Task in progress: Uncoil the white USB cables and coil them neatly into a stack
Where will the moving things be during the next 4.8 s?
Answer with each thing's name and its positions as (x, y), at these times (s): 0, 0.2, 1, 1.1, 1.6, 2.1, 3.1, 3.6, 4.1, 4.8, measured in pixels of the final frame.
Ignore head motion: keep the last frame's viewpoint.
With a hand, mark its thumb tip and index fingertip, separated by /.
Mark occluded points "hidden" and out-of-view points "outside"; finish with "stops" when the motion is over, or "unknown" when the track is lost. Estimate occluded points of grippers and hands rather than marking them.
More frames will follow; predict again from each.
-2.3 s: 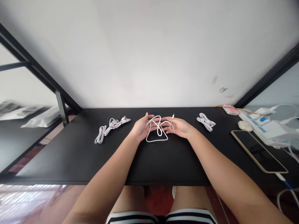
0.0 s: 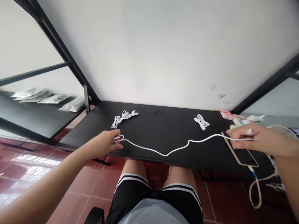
white USB cable: (173, 151) (177, 135) (163, 103) (163, 115) (167, 128) (172, 122) (162, 117) (161, 117) (148, 110) (153, 113)
black twist tie: (158, 112) (158, 112) (158, 112) (158, 112) (158, 112) (158, 112) (158, 112) (158, 112) (158, 112) (162, 105)
left hand: (122, 146)/(119, 140) (135, 138)/(128, 138) (133, 96)/(138, 105) (136, 97)/(137, 109) (167, 125)/(164, 119) (167, 122)/(161, 130) (164, 114)/(165, 117) (167, 120)/(165, 122) (153, 109)/(151, 115) (155, 114)/(154, 117)

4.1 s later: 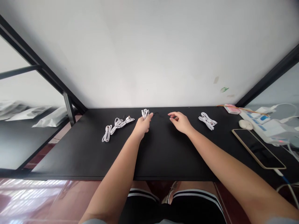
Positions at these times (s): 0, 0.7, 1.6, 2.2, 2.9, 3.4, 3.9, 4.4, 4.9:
white USB cable: (145, 114) (151, 118) (159, 119) (162, 119) (163, 118) (162, 119) (162, 120) (163, 119) (161, 117)
black twist tie: (156, 114) (160, 107) (160, 122) (162, 124) (162, 122) stops
left hand: (150, 113)/(149, 119) (153, 118)/(153, 122) (159, 115)/(159, 125) (163, 119)/(160, 128) (162, 119)/(159, 128) (161, 118)/(157, 127) (164, 119)/(158, 128) (164, 119)/(160, 124) (162, 116)/(160, 122)
right hand: (170, 119)/(167, 115) (163, 112)/(163, 112) (162, 124)/(161, 124) (163, 125)/(160, 116) (164, 123)/(163, 113) (163, 125)/(159, 121) (163, 124)/(161, 125) (164, 122)/(163, 125) (162, 124)/(162, 123)

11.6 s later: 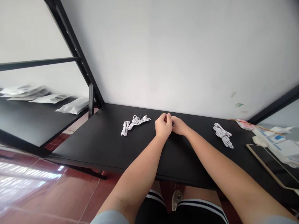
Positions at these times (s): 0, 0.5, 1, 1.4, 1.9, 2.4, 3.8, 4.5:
white USB cable: (144, 120) (147, 122) (150, 124) (180, 127) (177, 129) (177, 127) (175, 121) (176, 122)

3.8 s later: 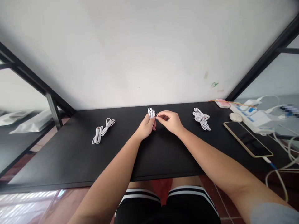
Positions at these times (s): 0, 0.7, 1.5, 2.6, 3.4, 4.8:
left hand: (156, 117)/(154, 119) (152, 111)/(153, 118) (154, 112)/(156, 117) unknown

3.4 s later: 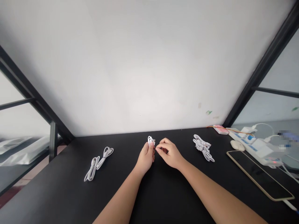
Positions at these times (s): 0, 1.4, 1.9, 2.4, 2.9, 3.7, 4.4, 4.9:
white USB cable: (151, 142) (153, 144) (153, 145) (152, 149) stops

